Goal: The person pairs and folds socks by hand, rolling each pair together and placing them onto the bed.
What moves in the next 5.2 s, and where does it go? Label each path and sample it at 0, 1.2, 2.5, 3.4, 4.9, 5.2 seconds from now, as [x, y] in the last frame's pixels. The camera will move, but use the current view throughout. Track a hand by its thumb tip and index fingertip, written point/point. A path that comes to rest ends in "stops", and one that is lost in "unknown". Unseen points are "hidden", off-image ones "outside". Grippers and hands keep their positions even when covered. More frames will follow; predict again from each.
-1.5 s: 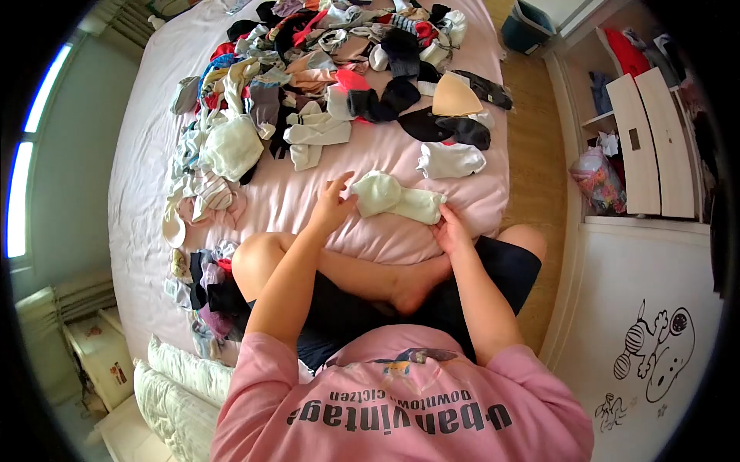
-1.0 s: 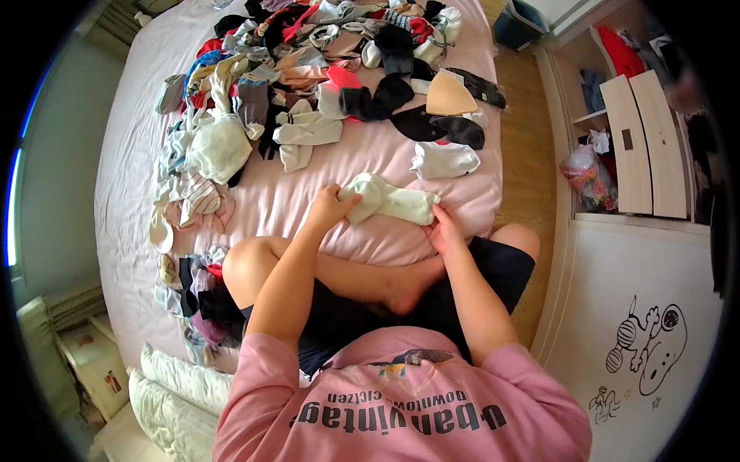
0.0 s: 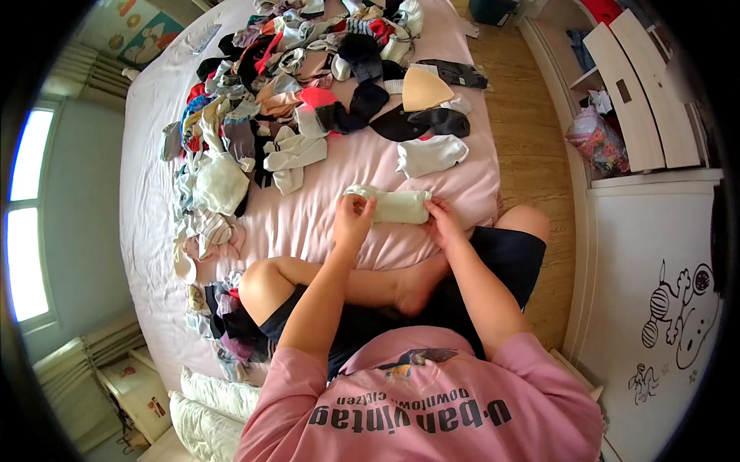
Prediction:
pale green pair of socks: [391, 204] [373, 225] [394, 269] [373, 252] [361, 251] [356, 255]
left hand: [366, 200]/[361, 203] [354, 237]/[364, 221] [361, 300]/[372, 275] [378, 280]/[361, 268] [366, 275]/[349, 251] [348, 279]/[331, 265]
right hand: [428, 201]/[426, 199] [379, 234]/[379, 218] [408, 276]/[407, 246] [378, 294]/[387, 278] [380, 274]/[377, 263] [384, 269]/[381, 262]

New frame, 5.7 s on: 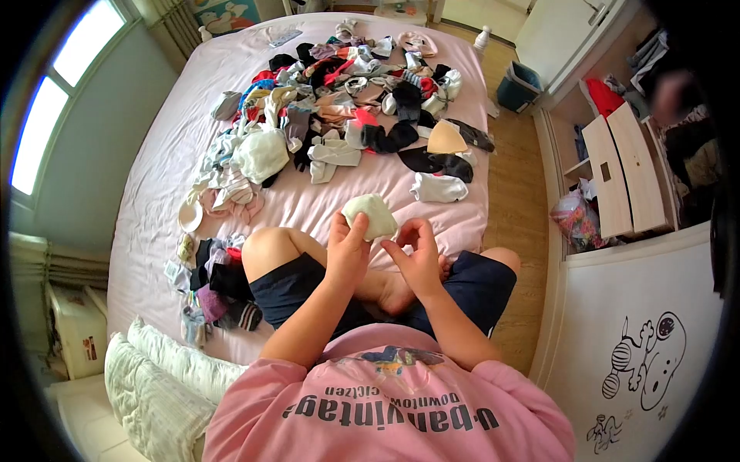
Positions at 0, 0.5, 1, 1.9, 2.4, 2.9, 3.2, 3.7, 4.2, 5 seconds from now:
pale green pair of socks: [370, 216] [368, 233] [305, 273] [237, 338] stops
bunch of white socks: [333, 156] [333, 156] [333, 156] [333, 156] [333, 156] [333, 156] [333, 156] [333, 156] [349, 141] hidden
left hand: [361, 214]/[363, 202] [366, 235]/[362, 219] [291, 276]/[287, 263] [229, 337]/[232, 338] [256, 328]/[236, 327] [230, 292]/[211, 284] [312, 182]/[305, 165] [290, 163]/[295, 163] [268, 165]/[268, 163] [290, 153]/[295, 150]
right hand: [384, 243]/[399, 227] [384, 252]/[389, 242] [301, 259]/[294, 249] [290, 267]/[281, 261] [300, 265]/[295, 257] [323, 244]/[319, 237] [335, 230]/[332, 222] [324, 181]/[320, 173] [341, 161]/[346, 150] [249, 125]/[248, 117]

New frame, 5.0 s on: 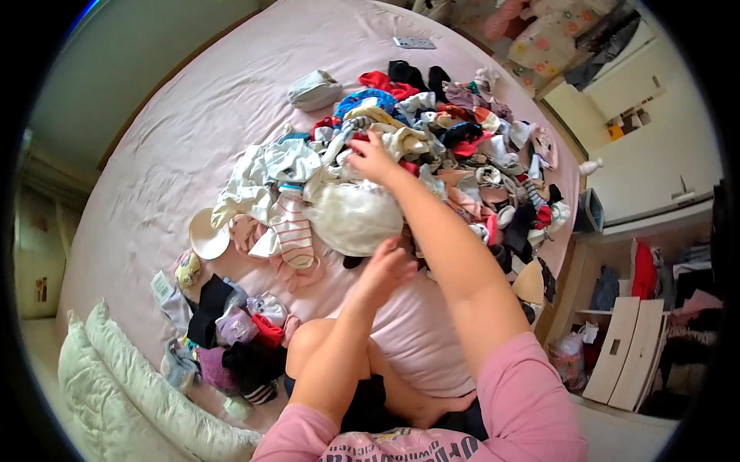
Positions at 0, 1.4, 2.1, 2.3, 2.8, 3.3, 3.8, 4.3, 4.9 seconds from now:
gray striped sock with red toe: [339, 143] [456, 327] [456, 322] [453, 321] [431, 336] stops
gray striped sock with red toe: [534, 199] [534, 199] [534, 199] [534, 199] [534, 199] [533, 197] [561, 277] [449, 374] [421, 349]
left hand: [400, 251]/[400, 239] [425, 312]/[432, 300] [436, 300]/[442, 287] [433, 288]/[431, 289] [414, 314]/[400, 309] [408, 315]/[398, 313] [424, 301]/[417, 294] [425, 369]/[422, 359] [446, 410]/[447, 404]
right hand: [348, 157]/[350, 142] [492, 344]/[491, 334] [491, 331]/[489, 326] [492, 331]/[490, 328] [484, 325]/[486, 319] [538, 218]/[541, 213] [597, 275]/[595, 261] [491, 390]/[497, 381] [450, 376]/[455, 360]

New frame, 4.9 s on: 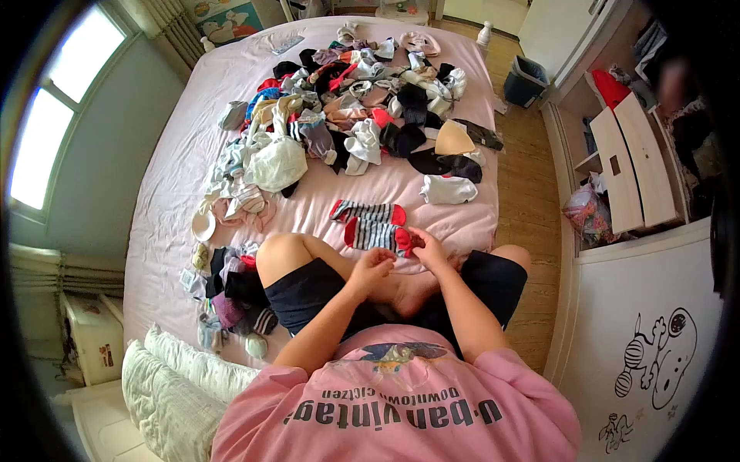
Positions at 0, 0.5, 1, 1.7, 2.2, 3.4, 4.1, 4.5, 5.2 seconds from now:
gray striped sock with red toe: [378, 236] [384, 235] [376, 231] [389, 245] [386, 241] [408, 282] [389, 229] [364, 236] [390, 262]
left hand: [391, 261]/[393, 257] [383, 243]/[385, 241] [353, 217]/[367, 214] [388, 245]/[379, 228] [379, 248]/[379, 227] [394, 304]/[431, 283] [332, 226]/[344, 217] [332, 231]/[342, 212] [354, 249]/[384, 236]
right hand: [415, 248]/[410, 231] [392, 239]/[394, 233] [404, 222]/[399, 220] [400, 238]/[405, 205] [388, 246]/[395, 224] [372, 249]/[357, 231] [450, 204]/[444, 203] [431, 218]/[423, 218] [396, 247]/[377, 248]

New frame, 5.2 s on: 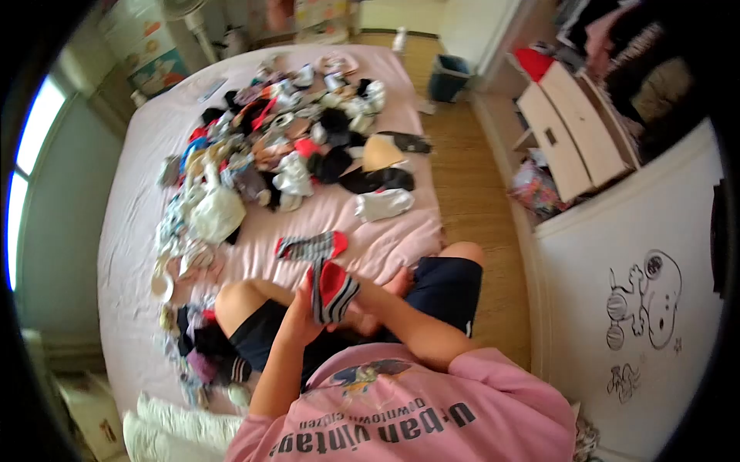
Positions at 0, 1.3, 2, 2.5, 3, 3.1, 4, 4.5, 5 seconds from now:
gray striped sock with red toe: [311, 246] [311, 246] [311, 246] [311, 246] [305, 245] [309, 245] [329, 257] [355, 270] [342, 270]
gray striped sock with red toe: [332, 291] [320, 270] [355, 262] [335, 257] [319, 271] stops
left hand: [292, 288]/[321, 267] [287, 305]/[292, 296] [314, 284]/[306, 264] [304, 261]/[305, 262] [283, 249]/[268, 242] [278, 245]/[263, 242] [317, 253]/[313, 257] [351, 264]/[349, 263] [332, 275]/[327, 259]
right hand: [337, 275]/[318, 279] [351, 246]/[324, 264] [367, 248]/[359, 243] [374, 247]/[378, 235] [358, 245]/[360, 239] [340, 239]/[339, 238] [351, 251]/[351, 248] [352, 252]/[358, 247] [359, 269]/[354, 246]

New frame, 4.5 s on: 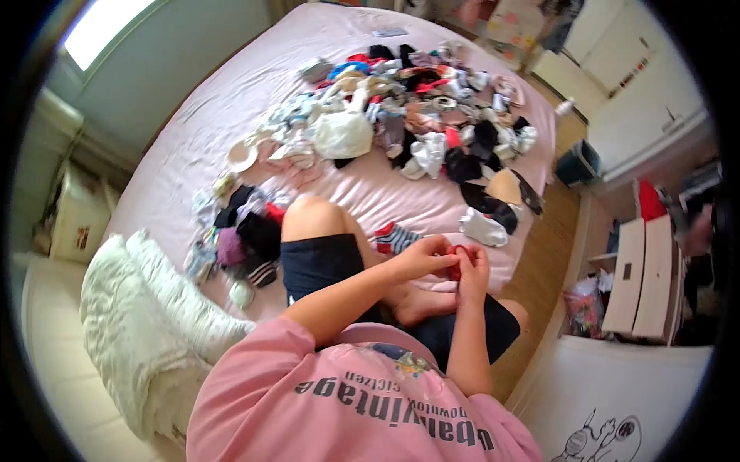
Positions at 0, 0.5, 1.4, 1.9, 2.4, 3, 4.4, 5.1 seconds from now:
gray striped sock with red toe: [454, 264] [440, 257] [442, 253] [449, 282] [453, 243] [443, 238] [419, 209] [415, 207]
left hand: [455, 258]/[451, 256] [427, 255]/[433, 240] [439, 265]/[440, 224] [435, 280]/[451, 278] [412, 228]/[419, 230] [409, 218]/[412, 213] [386, 201]/[394, 182] [388, 233]/[381, 227]
right hand: [460, 249]/[466, 248] [454, 266]/[461, 245] [447, 253]/[456, 241] [444, 239]/[432, 226] [512, 244]/[509, 241] [492, 241]/[490, 234] [461, 210]/[460, 212] [435, 259]/[441, 255]

